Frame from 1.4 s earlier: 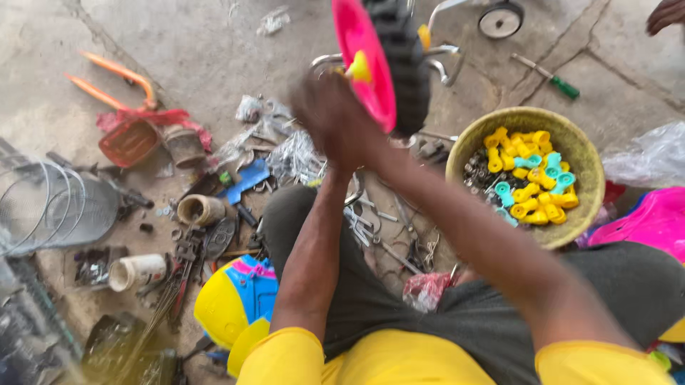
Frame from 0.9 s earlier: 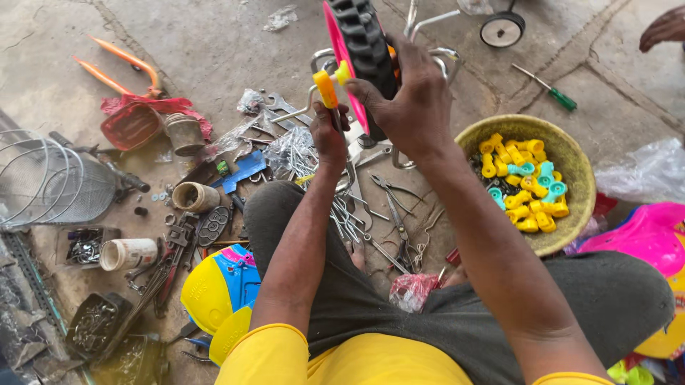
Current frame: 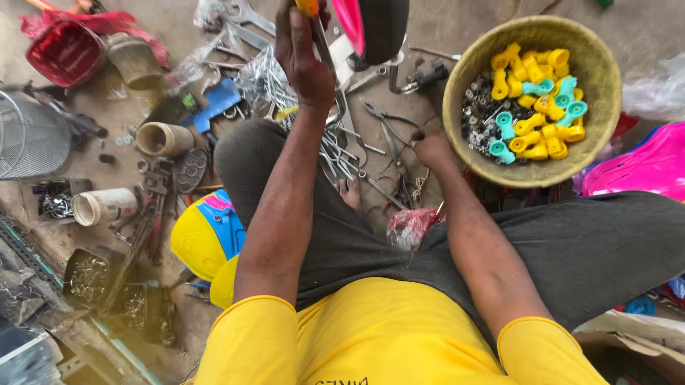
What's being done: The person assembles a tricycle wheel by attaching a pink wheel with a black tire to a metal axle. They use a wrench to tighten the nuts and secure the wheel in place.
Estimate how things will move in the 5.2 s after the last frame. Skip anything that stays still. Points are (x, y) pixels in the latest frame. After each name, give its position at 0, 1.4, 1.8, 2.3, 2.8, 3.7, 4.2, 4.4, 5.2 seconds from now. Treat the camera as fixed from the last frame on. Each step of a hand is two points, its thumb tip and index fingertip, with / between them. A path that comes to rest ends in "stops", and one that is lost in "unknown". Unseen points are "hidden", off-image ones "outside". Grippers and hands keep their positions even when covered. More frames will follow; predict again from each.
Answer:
pink wheel with black tire and crank axle: (371, 19) outside outside outside outside outside outside outside outside
chrome tricycle frame with fork: (364, 66) (352, 66) (345, 81) (340, 98) (374, 60) (368, 39) (382, 52) (381, 54) (389, 47)
metal pliers: (392, 122) (400, 117) (316, 3) outside (388, 56) (429, 94) outside outside outside
yellow plastic axle bracket: (307, 6) outside outside outside outside outside (286, 1) outside outside
left hand: (294, 22)/(305, 1) (335, 4)/outside (343, 4)/outside (346, 10)/outside (354, 32)/(357, 35) outside/(324, 4) (319, 20)/(322, 27) (324, 21)/(325, 27) outside
right hand: (415, 143)/(414, 136) (402, 158)/(397, 104) (351, 60)/outside (337, 43)/outside (389, 112)/(398, 42) (417, 137)/(432, 82) outside outside outside

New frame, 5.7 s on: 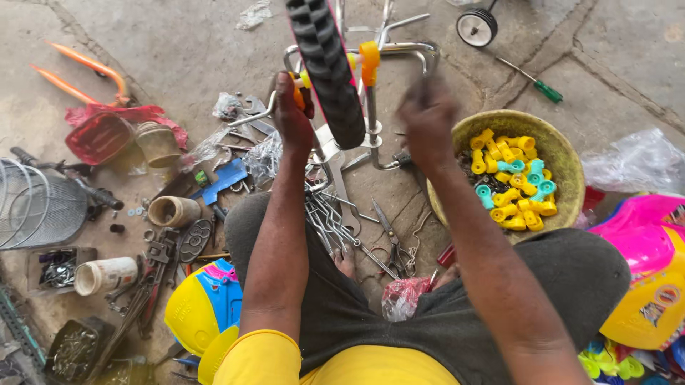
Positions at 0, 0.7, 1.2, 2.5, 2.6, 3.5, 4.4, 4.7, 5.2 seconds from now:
pink wheel with black tire and crank axle: (326, 66) (322, 71) (335, 68) (348, 74) (350, 75) (305, 65) (353, 103) (374, 115) (374, 125)
chrome tricycle frame with fork: (370, 126) (363, 127) (374, 133) (374, 133) (374, 133) (351, 133) (387, 146) (399, 76) (409, 83)
metal pliers: (426, 83) (380, 74) (414, 68) (434, 77) (431, 93) (425, 109) (420, 132) (413, 181) (417, 187)
yellow plastic axle bracket: (369, 62) (362, 64) (380, 56) (380, 56) (380, 56) (367, 47) (399, 110) (412, 125) (414, 143)
yellow plastic axle bracket: (296, 94) (285, 95) (302, 88) (302, 88) (302, 88) (257, 38) (315, 105) (330, 121) (330, 135)
left hand: (276, 78)/(297, 89) (266, 92)/(295, 87) (284, 126)/(279, 123) (294, 103)/(279, 93) (283, 105)/(261, 87) (262, 72)/(291, 89) (308, 125)/(307, 121) (375, 161)/(330, 121) (385, 177)/(345, 135)
right hand: (409, 104)/(430, 47) (391, 130)/(395, 70) (418, 122)/(431, 60) (416, 124)/(427, 94) (416, 126)/(426, 98) (407, 136)/(418, 108) (404, 151)/(409, 137) (400, 192)/(404, 182) (397, 199)/(399, 191)

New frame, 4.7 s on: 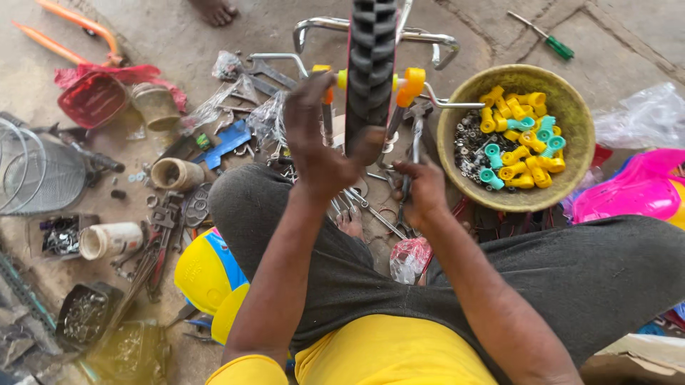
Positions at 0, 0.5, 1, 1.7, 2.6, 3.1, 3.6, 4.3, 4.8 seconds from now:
pink wheel with black tire and crank axle: (370, 75) (370, 86) (391, 100) (383, 114) (382, 101) (376, 93) (376, 101) (371, 107) (373, 105)
chrome tricycle frame with fork: (401, 37) (411, 43) (428, 44) (419, 52) (420, 49) (409, 43) stops
metal pliers: (413, 150) (416, 153) (427, 154) (421, 177) (429, 184) (415, 212) stops
yellow plastic axle bracket: (411, 86) (412, 105) (432, 112) (423, 124) (429, 93) (425, 86) (427, 113) (416, 122) (421, 118)
yellow plastic axle bracket: (322, 81) (322, 97) (338, 107) hidden (337, 109) (325, 112) (325, 105) (317, 117) (322, 115)
left hand: (371, 126)/(322, 82) (382, 144)/(338, 97) (318, 122)/(321, 110) (329, 106)/(342, 117) (318, 84)/(338, 100) (301, 87)/(335, 103) (296, 92)/(333, 94) (391, 167)/(347, 127) (389, 168)/(352, 127)
right hand: (400, 163)/(405, 154) (396, 169)/(399, 162) (401, 172)/(414, 141) (398, 199)/(408, 171) (404, 203)/(420, 188) (484, 95)/(465, 90) (471, 115)/(465, 113) (474, 111)/(470, 106) (421, 138)/(435, 103)

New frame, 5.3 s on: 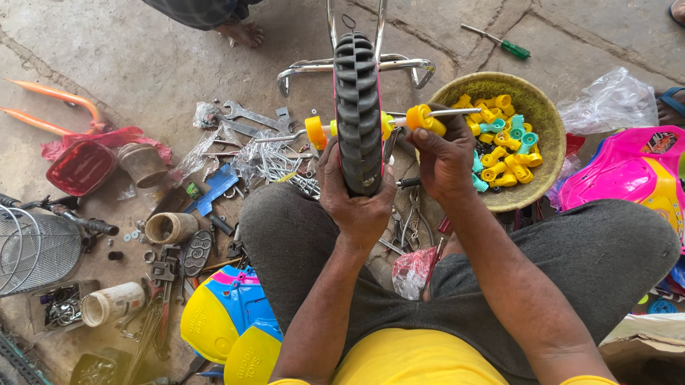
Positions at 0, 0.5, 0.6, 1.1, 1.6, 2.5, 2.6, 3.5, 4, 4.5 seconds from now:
pink wheel with black tire and crank axle: (359, 115) (356, 116) (353, 113) (351, 111) (351, 111) (351, 98) (355, 92) (349, 89) (352, 95) (355, 94)
yellow plastic axle bracket: (424, 120) (429, 114) (444, 109) (509, 111) (436, 119) (498, 137) (491, 151) hidden hidden hidden
yellow plastic axle bracket: (316, 133) (315, 133) (315, 132) (314, 127) (315, 128) (316, 112) (320, 106) hidden hidden (319, 98)
left hand: (386, 169)/(343, 139) (384, 169)/(340, 140) (385, 169)/(337, 141) (383, 166)/(335, 141) (384, 165)/(335, 138) (382, 159)/(338, 130) (383, 158)/(340, 128) (388, 158)/(334, 134) (392, 162)/(335, 138) (397, 157)/(346, 134)
right hand: (422, 131)/(433, 108) (424, 125)/(441, 124) (437, 119)/(451, 125) (496, 119)/(512, 103) (407, 124)/(425, 98) (501, 109)/(510, 110) (489, 126)/(495, 129) (446, 172)/(450, 170) (449, 132)/(448, 122) (446, 123)/(447, 122)

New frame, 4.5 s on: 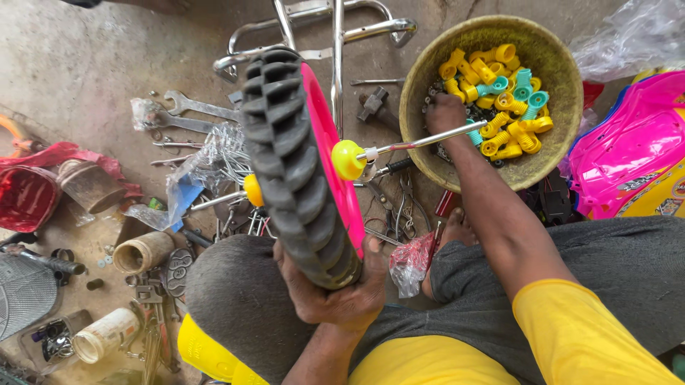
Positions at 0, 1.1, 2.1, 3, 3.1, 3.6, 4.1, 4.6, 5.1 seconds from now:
pink wheel with black tire and crank axle: (303, 169) (306, 198) (304, 200) (304, 201) (304, 201) (304, 204) (307, 205) (301, 209) (298, 208)
yellow plastic axle bracket: hidden (480, 164) (382, 212) (385, 217) (389, 225) (476, 160) (449, 178) (408, 162) (404, 160)
yellow plastic axle bracket: (254, 189) (261, 226) (258, 227) (258, 227) (258, 228) (259, 230) (258, 234) (255, 237) (251, 239)
small metal washer: hidden (476, 132) (383, 164) (375, 167) (375, 168) (370, 195) (368, 198) hidden hidden
left hand: (373, 243)/(300, 234) (369, 254)/(295, 245) (367, 261)/(291, 246) (370, 260)/(294, 246) (369, 261)/(293, 247) (367, 262)/(292, 249) (367, 260)/(293, 249) (365, 261)/(288, 249) (367, 266)/(292, 241)
right hand: (432, 101)/(434, 99) (501, 119)/(477, 117) (358, 187)/(361, 163) (368, 185)/(357, 175) (380, 188)/(371, 181) (601, 125)/(489, 93) (467, 169)/(464, 118) (423, 178)/(427, 133) (408, 177)/(401, 127)

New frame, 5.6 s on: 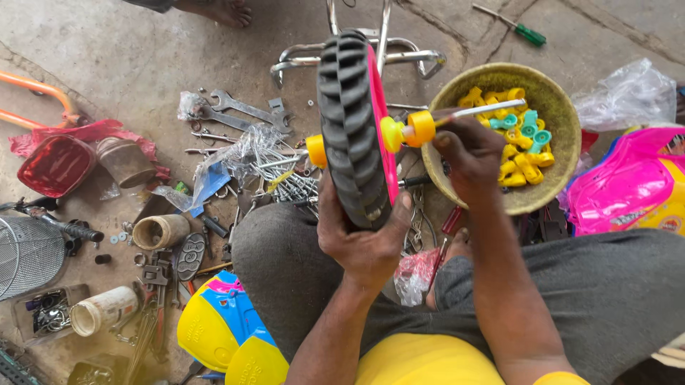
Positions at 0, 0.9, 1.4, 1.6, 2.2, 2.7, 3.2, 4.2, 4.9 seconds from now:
pink wheel with black tire and crank axle: (358, 130) (371, 128) (380, 124) (387, 120) (378, 118) (372, 129) (371, 125) (375, 119) (376, 126)
yellow plastic axle bracket: (420, 128) (421, 122) (428, 116) (433, 116) (428, 111) (428, 126) (422, 124) (418, 113) (420, 125)
yellow plastic axle bracket: (317, 151) (328, 152) (333, 149) (338, 146) (337, 136) (331, 139) (327, 139) (331, 140) (332, 146)
left hand: (403, 198)/(346, 160) (322, 178)/(321, 171) (308, 155)/(334, 149) (323, 155)/(324, 157) (357, 135)/(349, 127) (362, 138)/(350, 133) (359, 139)/(348, 131) (343, 139)/(343, 124) (339, 149)/(335, 131)
right hand: (440, 136)/(439, 119) (418, 143)/(420, 118) (427, 136)/(426, 115) (429, 136)/(429, 115) (424, 134)/(424, 113) (404, 150)/(417, 97) (418, 141)/(424, 98) (415, 132)/(419, 91) (427, 154)/(427, 133)

